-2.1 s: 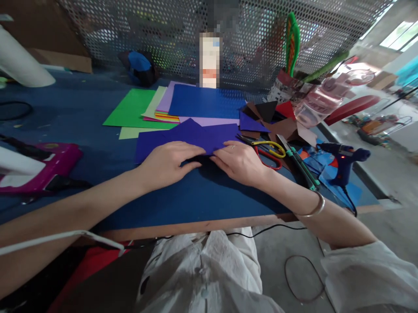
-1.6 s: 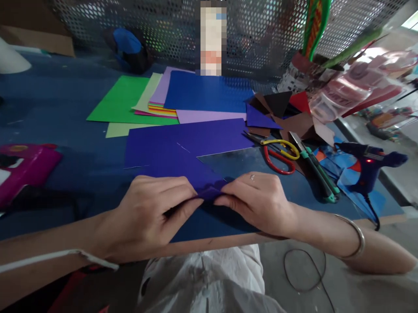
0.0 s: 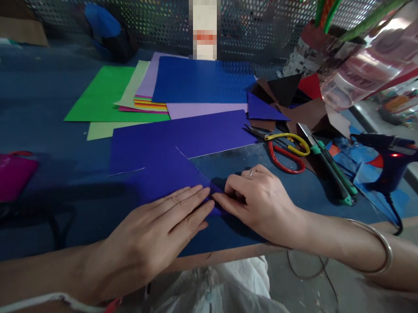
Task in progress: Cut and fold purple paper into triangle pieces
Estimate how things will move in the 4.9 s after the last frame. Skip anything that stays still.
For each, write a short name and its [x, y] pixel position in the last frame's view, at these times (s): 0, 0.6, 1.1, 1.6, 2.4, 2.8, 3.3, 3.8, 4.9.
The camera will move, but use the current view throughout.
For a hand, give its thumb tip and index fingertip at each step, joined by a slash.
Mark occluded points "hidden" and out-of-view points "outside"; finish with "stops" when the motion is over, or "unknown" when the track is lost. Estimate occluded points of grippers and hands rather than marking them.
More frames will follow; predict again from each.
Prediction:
purple paper square: [171, 181] [178, 178] [177, 175] [179, 174] [185, 173] [184, 174] [186, 174] [187, 173] [178, 176]
left hand: [200, 220]/[214, 203] [189, 220]/[221, 206] [178, 218]/[228, 208] [183, 220]/[227, 211] [209, 232]/[240, 208] [209, 237]/[238, 208] [209, 279]/[235, 206] [204, 286]/[232, 205] [209, 292]/[232, 197]
right hand: [214, 193]/[230, 199] [234, 214]/[238, 201] [239, 216]/[247, 221] [241, 216]/[248, 224] [237, 211]/[244, 220] [237, 211]/[245, 216] [245, 204]/[238, 211] [251, 203]/[243, 214] [253, 227]/[234, 222]

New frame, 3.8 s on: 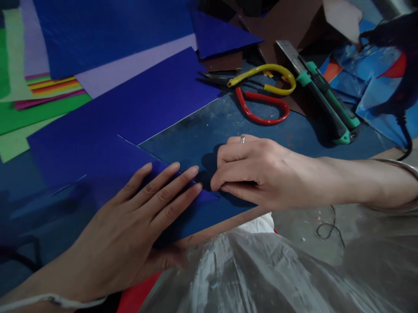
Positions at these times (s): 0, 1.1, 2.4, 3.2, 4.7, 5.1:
purple paper square: [121, 172] [117, 177] [127, 186] [130, 189] [124, 205] [117, 202]
left hand: [193, 264]/[201, 188] [198, 267]/[199, 178] [188, 260]/[195, 210] [207, 255]/[200, 204] [132, 268]/[123, 240] [173, 245]/[175, 226]
right hand: [220, 180]/[216, 193] [227, 204]/[210, 201] [227, 205]/[212, 203] [228, 208]/[217, 199] [234, 198]/[209, 207] [232, 205]/[214, 207]

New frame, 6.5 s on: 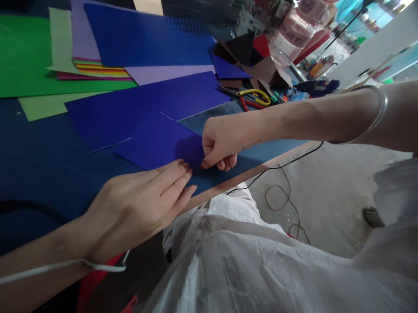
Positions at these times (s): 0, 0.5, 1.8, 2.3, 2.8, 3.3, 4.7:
purple paper square: [162, 144] [164, 145] [174, 144] [175, 145] [187, 143] [188, 139] [176, 148]
left hand: [172, 190]/[194, 177] [166, 191]/[194, 178] [173, 187]/[197, 180] [182, 180]/[192, 176] [202, 164]/[179, 189] [219, 170]/[190, 183] [175, 182]/[141, 201]
right hand: [201, 169]/[218, 170] [211, 167]/[226, 167] [230, 142]/[244, 145] [220, 166]/[218, 159] [222, 165]/[212, 164] stops

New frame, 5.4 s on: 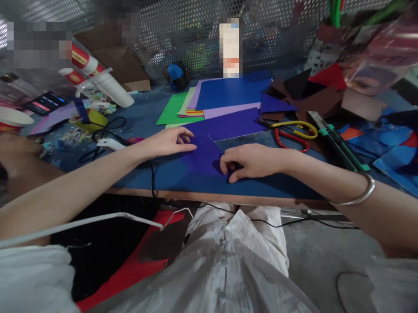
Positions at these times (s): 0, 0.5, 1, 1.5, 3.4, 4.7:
purple paper square: [204, 156] [201, 145] [216, 110] [222, 165] [219, 146] [219, 145]
left hand: [198, 149]/[194, 140] [187, 144]/[192, 137] [204, 126]/[203, 103] [199, 160]/[212, 165] [212, 158]/[202, 162] [218, 161]/[214, 160]
right hand: [230, 181]/[226, 176] [221, 154]/[226, 142] [229, 124]/[238, 123] [246, 157]/[233, 160] [228, 154]/[248, 157] unknown

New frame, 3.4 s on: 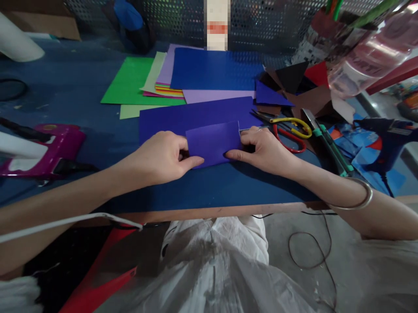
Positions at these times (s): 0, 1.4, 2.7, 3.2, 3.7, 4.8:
left hand: [203, 160]/[189, 165] [214, 164]/[205, 161] [211, 164]/[198, 163] [210, 164]/[197, 162] [210, 167]/[189, 168] [207, 167]/[193, 163]

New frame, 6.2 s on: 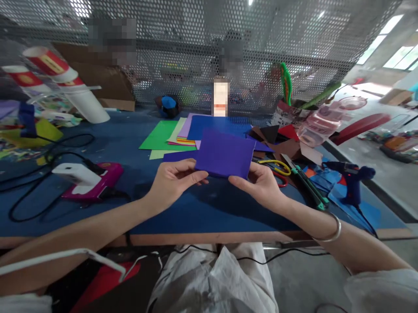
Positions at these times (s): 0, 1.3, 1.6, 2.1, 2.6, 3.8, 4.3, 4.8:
purple paper square: [225, 155] [219, 167] [225, 169] [221, 179] [223, 176] stops
left hand: [211, 173]/[207, 177] [213, 177]/[212, 175] [216, 177]/[214, 177] [213, 193]/[208, 191] [214, 185]/[200, 190] [212, 186]/[207, 184] [213, 186]/[207, 185] [219, 187]/[219, 178]
right hand: [227, 179]/[229, 175] [229, 178]/[226, 176] [226, 185]/[228, 186] [224, 191]/[233, 191] [222, 189]/[235, 192] unknown

